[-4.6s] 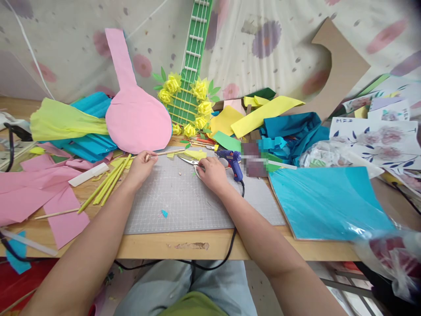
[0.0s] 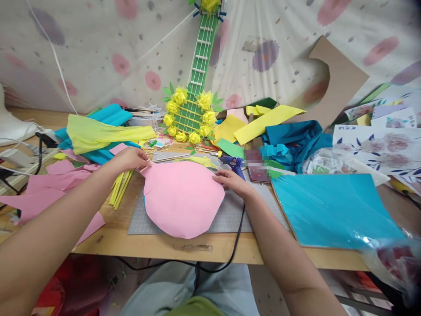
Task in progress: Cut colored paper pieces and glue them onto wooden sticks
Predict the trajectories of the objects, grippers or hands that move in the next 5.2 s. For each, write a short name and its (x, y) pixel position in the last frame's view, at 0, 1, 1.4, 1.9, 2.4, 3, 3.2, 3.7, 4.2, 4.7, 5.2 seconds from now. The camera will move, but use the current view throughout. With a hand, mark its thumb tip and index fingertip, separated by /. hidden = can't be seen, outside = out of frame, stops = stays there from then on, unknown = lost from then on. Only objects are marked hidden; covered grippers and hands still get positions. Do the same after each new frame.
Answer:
pink guitar-shaped cutout: (182, 196) (181, 196) (181, 196) (181, 197) (183, 194) (159, 109) (155, 115) (159, 122) stops
bunch of short wooden sticks: (145, 166) (145, 165) (145, 163) (145, 160) (88, 112) (143, 160) (141, 161) (135, 161) (125, 159) (121, 157) (174, 167)
left hand: (150, 166)/(147, 164) (141, 166)/(138, 166) unknown
right hand: (212, 177)/(213, 179) (212, 177)/(213, 179) (212, 177)/(213, 179) (212, 177)/(213, 178) (216, 171)/(216, 171) (191, 133)/(192, 130) (185, 134)/(186, 132) (172, 140)/(174, 134) (147, 150)/(148, 152) (136, 147)/(137, 146) (180, 167)/(183, 167)

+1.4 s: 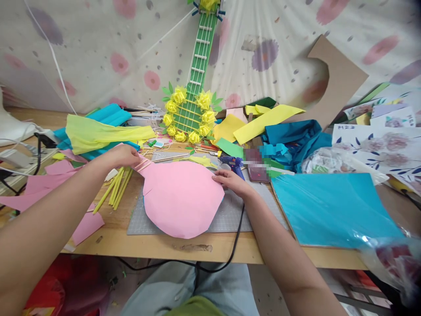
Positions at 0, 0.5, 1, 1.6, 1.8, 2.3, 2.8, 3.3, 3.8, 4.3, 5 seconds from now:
pink guitar-shaped cutout: (180, 196) (181, 197) (182, 194) (158, 110) (154, 115) (158, 122) stops
bunch of short wooden sticks: (144, 163) (144, 161) (86, 112) (142, 160) (140, 162) (134, 162) (124, 159) (120, 157) (174, 167) (184, 177) (168, 165)
right hand: (211, 177)/(212, 179) (211, 177)/(212, 178) (216, 171)/(216, 171) (190, 133)/(191, 130) (185, 134)/(185, 132) (171, 140)/(173, 134) (146, 150)/(147, 152) (135, 148)/(136, 146) (179, 167)/(183, 167) (183, 173)/(187, 172) (188, 166)/(188, 162)

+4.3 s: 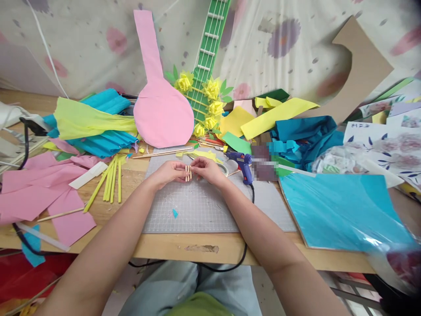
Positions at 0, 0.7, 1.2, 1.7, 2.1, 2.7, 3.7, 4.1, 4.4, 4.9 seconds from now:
bunch of short wooden sticks: (188, 173) (170, 159) (167, 157) (167, 160) (174, 168) (172, 168) stops
left hand: (193, 173)/(193, 172) (176, 157)/(172, 152) (169, 153)/(168, 152) (170, 154)/(168, 153) (175, 163)/(174, 162) (175, 166)/(171, 161) (170, 164)/(171, 160) (177, 171)/(174, 171) (177, 169)/(174, 170) (174, 165)/(173, 167)
right hand: (188, 168)/(191, 167) (192, 160)/(193, 156) (206, 160)/(203, 157) (209, 169)/(208, 164) (207, 171)/(212, 165) (208, 171)/(211, 165) (209, 170)/(209, 166) (208, 169)/(210, 167) (209, 153)/(206, 154) (204, 142)/(202, 142)

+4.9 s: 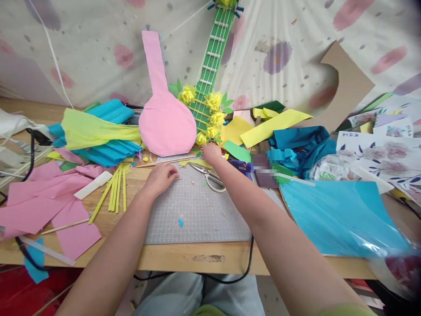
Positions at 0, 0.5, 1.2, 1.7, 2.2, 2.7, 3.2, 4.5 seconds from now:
single wooden stick: hidden (202, 139) (196, 181) (195, 181) (195, 183) (189, 176) hidden (185, 167)
yellow crepe paper scrap: (201, 162) (201, 162) (201, 162) (201, 162) (201, 162) (201, 162) (201, 162) (209, 166)
left hand: (178, 174)/(177, 175) (176, 167)/(175, 168) (195, 178)/(194, 180) (199, 182)/(195, 182) (201, 183)/(195, 182) (188, 170)/(184, 171) (165, 164)/(165, 162) (188, 169)/(188, 167)
right hand: (206, 150)/(204, 150) (201, 139)/(200, 137) (200, 172)/(199, 168) (199, 173)/(199, 169) (199, 173)/(202, 169) (197, 173)/(203, 175) (204, 167)/(204, 175) (204, 165)/(204, 160)

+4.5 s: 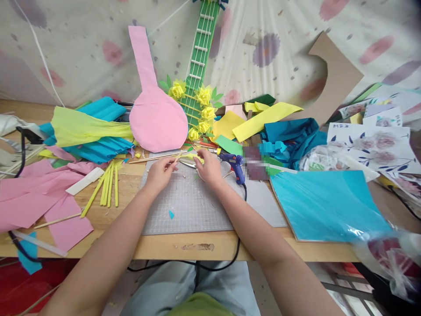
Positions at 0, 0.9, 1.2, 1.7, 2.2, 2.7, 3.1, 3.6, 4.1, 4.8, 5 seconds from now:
single wooden stick: (176, 161) (167, 157) (170, 161) (159, 155) (183, 166) (179, 162) (178, 164) (178, 165) (178, 166) (180, 169) (179, 170)
yellow crepe paper scrap: (198, 159) (196, 145) (186, 173) (188, 177) (193, 172) (186, 169) (186, 174) (185, 172) stops
left hand: (178, 163)/(179, 161) (170, 155)/(170, 155) (172, 159)/(173, 159) (162, 152)/(162, 156) (184, 164)/(184, 164) (183, 160)/(183, 159) (181, 161)/(180, 160) (179, 163)/(181, 161) (181, 164)/(172, 161) (177, 164)/(170, 159) (175, 163)/(166, 156)
right hand: (194, 159)/(194, 154) (202, 136)/(199, 136) (188, 157)/(190, 163) (186, 171)/(190, 172) (192, 162)/(191, 156) (187, 165)/(188, 154) (190, 171)/(192, 158) (190, 173)/(189, 158) (183, 175)/(186, 161) (185, 180)/(182, 164) (186, 180)/(183, 163)

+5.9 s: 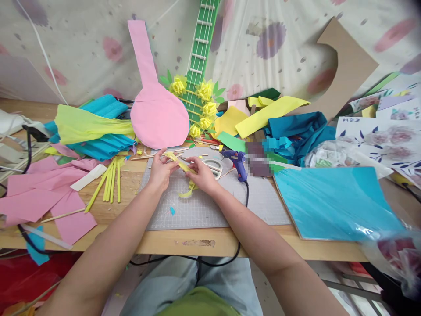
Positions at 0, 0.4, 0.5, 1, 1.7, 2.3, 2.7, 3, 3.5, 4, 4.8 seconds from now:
single wooden stick: (180, 163) (179, 164) (179, 164) (180, 165) (182, 157) (180, 164) (175, 167) (168, 163) (175, 162) (181, 166) (183, 169)
yellow crepe paper scrap: (184, 169) (184, 168) (184, 169) (186, 174) (189, 170) (187, 174) (192, 170) (201, 163) (203, 167) stops
blue hot glue gun: (237, 160) (237, 160) (237, 160) (237, 160) (237, 160) (237, 160) (237, 160) (237, 160) (237, 160) (236, 157) (216, 174)
left hand: (180, 161)/(168, 149) (178, 161)/(166, 147) (179, 161)/(166, 147) (174, 153)/(164, 148) (178, 153)/(172, 155) (183, 161)/(181, 161) (181, 157)/(183, 159) (170, 153)/(176, 156) (176, 155)/(180, 153) (180, 160)/(180, 158) (183, 161)/(182, 160)
right hand: (186, 174)/(185, 162) (185, 174)/(186, 162) (185, 173)/(186, 161) (186, 172)/(186, 164) (188, 166)/(190, 162) (188, 167)/(189, 163) (197, 160)/(198, 156) (206, 155)/(209, 146) (228, 178)/(228, 178) (228, 162)/(233, 165) (212, 181)/(217, 184)

